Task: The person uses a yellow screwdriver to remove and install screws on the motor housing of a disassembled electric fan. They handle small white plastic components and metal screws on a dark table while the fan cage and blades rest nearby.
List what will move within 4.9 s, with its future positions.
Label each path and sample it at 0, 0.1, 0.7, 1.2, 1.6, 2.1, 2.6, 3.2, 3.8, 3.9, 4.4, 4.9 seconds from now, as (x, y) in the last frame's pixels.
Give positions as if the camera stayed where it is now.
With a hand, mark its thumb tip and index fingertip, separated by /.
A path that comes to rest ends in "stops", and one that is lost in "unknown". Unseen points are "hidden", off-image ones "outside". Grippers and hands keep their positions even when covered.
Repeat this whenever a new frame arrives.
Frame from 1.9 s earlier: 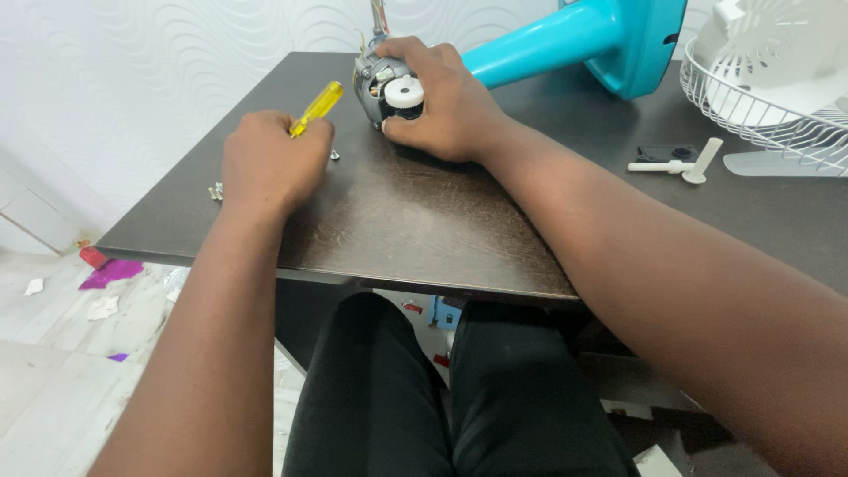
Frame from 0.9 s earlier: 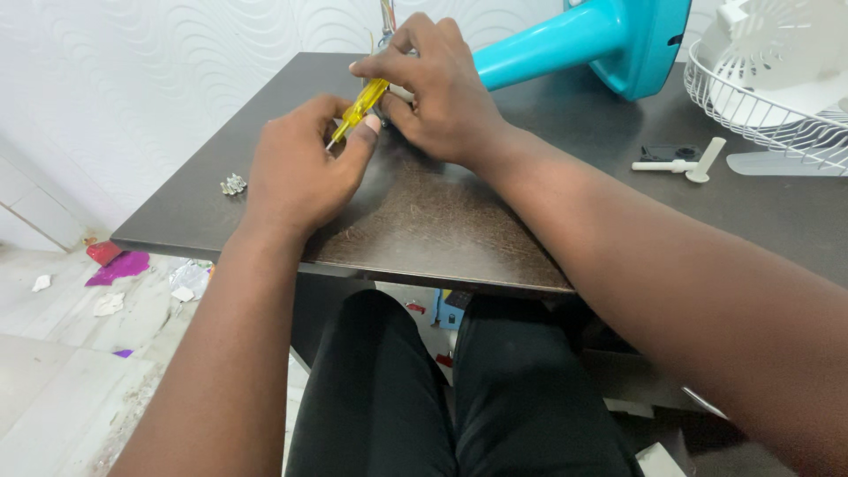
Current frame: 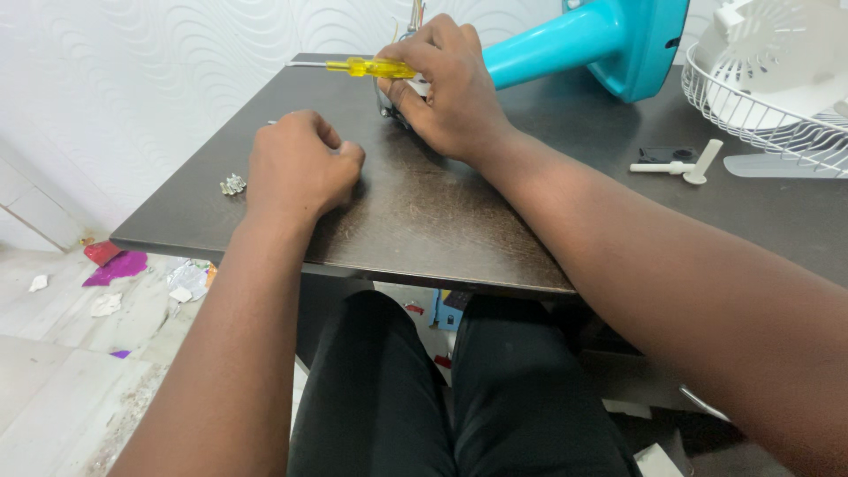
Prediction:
yellow screwdriver: (355, 66) (355, 68) (357, 68) (358, 66) (361, 66) (359, 64) (358, 64) (360, 64) (467, 14) stops
fan motor with black gearbox: (400, 87) (401, 89) (401, 90) (402, 88) (403, 88) (402, 89) (401, 88) (404, 88) (413, 85) (413, 85) (417, 76) (415, 76)
small metal screw: hidden hidden (244, 147) (251, 175) (254, 175) (248, 179) hidden hidden hidden hidden hidden hidden
left hand: (345, 150)/(332, 152) (350, 151)/(333, 152) (244, 140)/(231, 141) (241, 161)/(246, 172) (225, 119)/(252, 166) (214, 102)/(253, 167) (256, 198)/(249, 166) (241, 193)/(249, 189) (227, 150)/(238, 154) (246, 130)/(239, 128) (433, 91)/(388, 64) (429, 106)/(392, 84)
right hand: (384, 85)/(381, 63) (386, 86)/(383, 63) (384, 86)/(382, 65) (384, 85)/(383, 66) (385, 84)/(386, 66) (386, 83)/(387, 64) (386, 85)/(387, 66) (387, 84)/(387, 67) (451, 18)/(464, 47) (454, 24)/(458, 56) (457, 18)/(451, 50) (456, 14)/(447, 46)

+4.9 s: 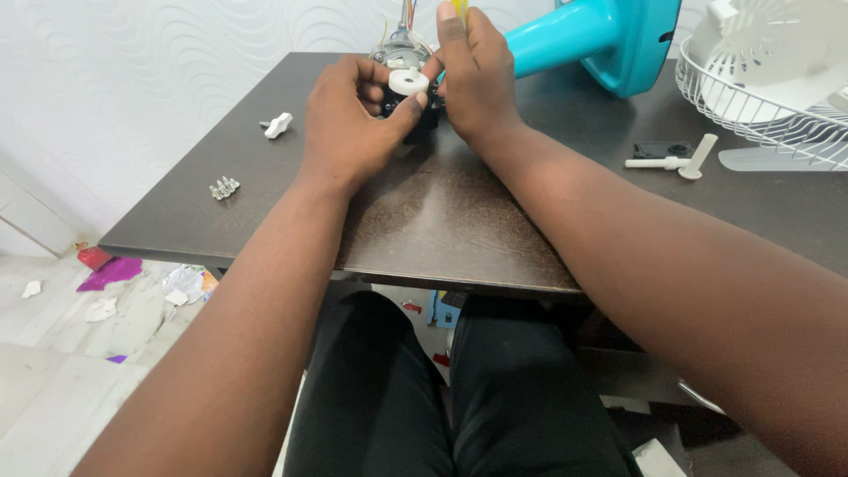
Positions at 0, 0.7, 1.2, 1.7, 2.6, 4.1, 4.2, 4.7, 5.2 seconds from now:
yellow screwdriver: (460, 9) (462, 9) (449, 15) (443, 17) (451, 63) (469, 138) stops
fan motor with black gearbox: (405, 74) (409, 83) (405, 89) (399, 93) (417, 92) stops
white plastic gear wheel: (408, 82) (404, 68) (366, 78) (346, 99) (358, 87) (460, 76) (488, 85) (600, 143) (680, 171)
left hand: (420, 104)/(383, 83) (418, 89)/(382, 70) (383, 92)/(340, 85) (363, 112)/(324, 81) (373, 107)/(344, 74) (470, 101)/(452, 51) (488, 111)/(475, 63) (594, 162)/(588, 125) (665, 194)/(651, 156)
right hand: (445, 11)/(438, 44) (447, 6)/(429, 28) (435, 16)/(425, 45) (432, 19)/(423, 49) (465, 71)/(474, 60) (472, 73)/(471, 66) (496, 79)/(494, 74) (602, 141)/(616, 143) (681, 169)/(686, 180)

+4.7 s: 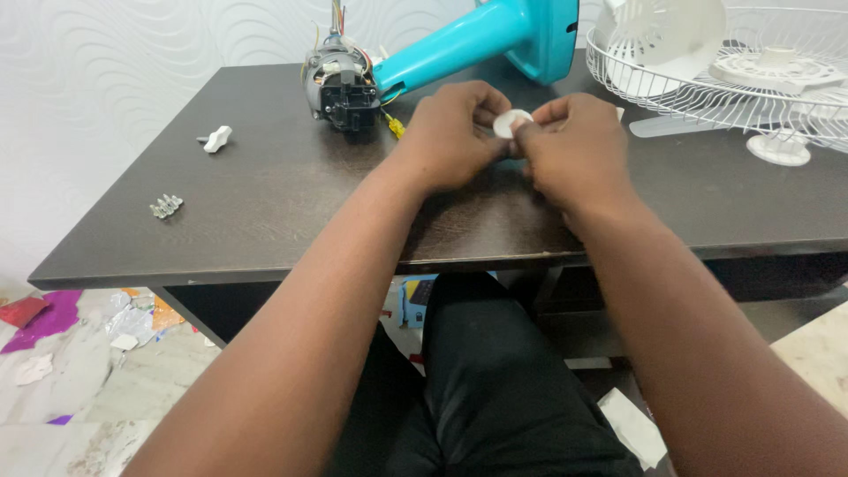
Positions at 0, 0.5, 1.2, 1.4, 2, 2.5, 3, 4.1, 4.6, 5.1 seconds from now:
white plastic gear wheel: (513, 125) (584, 144) (586, 143) (584, 144) (576, 150) stops
white plastic crank with metal pin: (217, 138) (217, 138) (217, 138) (217, 138) (217, 138) (217, 138) hidden (400, 166) (481, 140) (518, 141)
left hand: (513, 144)/(504, 111) (576, 167)/(562, 136) (568, 159)/(561, 136) (536, 157)/(541, 144) (362, 166)/(360, 156) (265, 138)/(211, 116) (250, 134)/(225, 127) (396, 170)/(403, 153) (481, 134)/(473, 128) (501, 150)/(499, 122)
right hand: (517, 124)/(529, 125) (585, 143)/(591, 153) (585, 147)/(600, 151) (547, 149)/(566, 147) (379, 168)/(388, 166) (350, 174)/(358, 170) (353, 174)/(360, 174) (401, 175)/(421, 159) (486, 147)/(506, 146) (519, 155)/(529, 151)

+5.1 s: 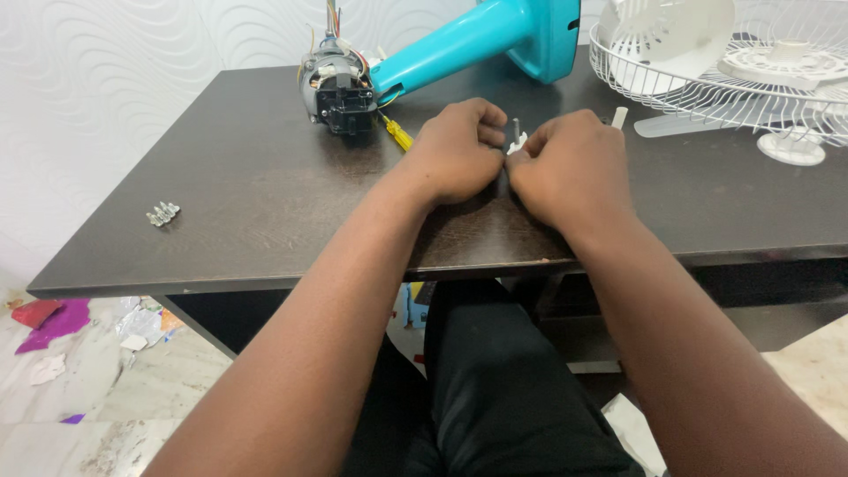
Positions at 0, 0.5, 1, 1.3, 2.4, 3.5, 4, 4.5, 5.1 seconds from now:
yellow screwdriver: (392, 127) (392, 127) (392, 127) (392, 127) (392, 127) (386, 124) (407, 119) (387, 99) (387, 101)
fan motor with black gearbox: (338, 91) (338, 91) (338, 91) (338, 91) (338, 91) (333, 77) (321, 81) stops
white plastic crank with metal pin: (517, 142) (522, 136) (532, 135) (533, 134) hidden (548, 134) stops
left hand: (501, 151)/(499, 122) (508, 141)/(504, 142) (518, 132)/(519, 126) (517, 134)/(520, 136) (540, 143)/(536, 136) (360, 93)/(302, 27) (357, 97)/(292, 53) (359, 93)/(273, 49) (363, 102)/(276, 41)
right hand: (519, 155)/(530, 151) (522, 156)/(529, 150) (529, 158)/(535, 148) (530, 160)/(535, 145) (530, 157)/(535, 147) (386, 148)/(414, 137) (407, 100)/(419, 127) (391, 92)/(404, 115) (391, 90)/(400, 114)

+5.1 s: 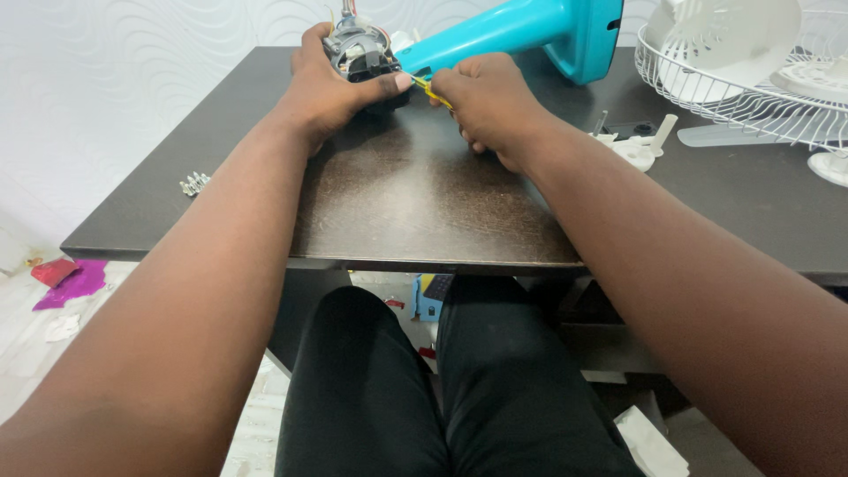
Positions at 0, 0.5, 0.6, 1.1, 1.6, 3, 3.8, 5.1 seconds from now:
left hand: (403, 91)/(320, 24) (403, 99)/(319, 33) (404, 98)/(322, 37) (402, 99)/(321, 41) (403, 98)/(314, 31) (406, 97)/(316, 20) stops
right hand: (434, 81)/(441, 105) (433, 81)/(437, 111) (431, 81)/(435, 109) (422, 92)/(446, 80) (442, 67)/(437, 112) (430, 83)/(451, 101) (440, 71)/(452, 108) (437, 92)/(444, 39)

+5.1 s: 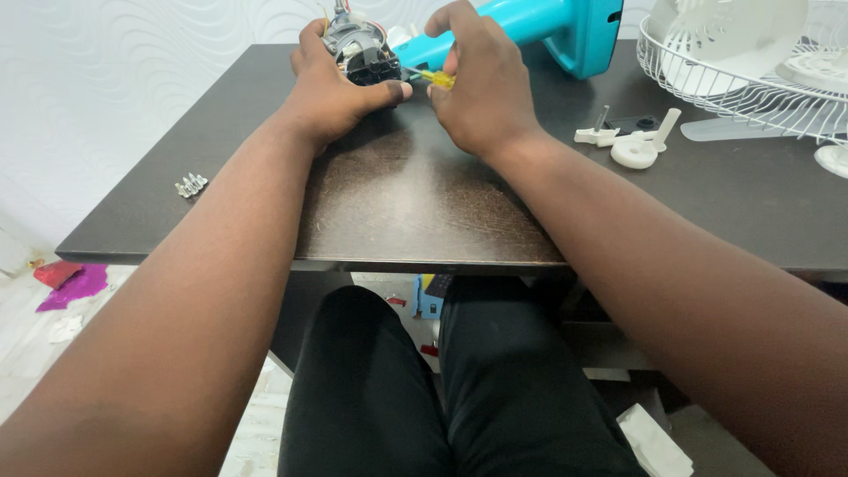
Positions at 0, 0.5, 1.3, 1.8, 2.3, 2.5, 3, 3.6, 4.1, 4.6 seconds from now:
right hand: (435, 90)/(442, 37) (434, 74)/(450, 51) (430, 79)/(446, 55) (427, 82)/(444, 42) (436, 86)/(441, 32) (432, 81)/(438, 33) (433, 72)/(453, 45) (430, 63)/(449, 38) (435, 63)/(448, 56) (429, 79)/(451, 46)

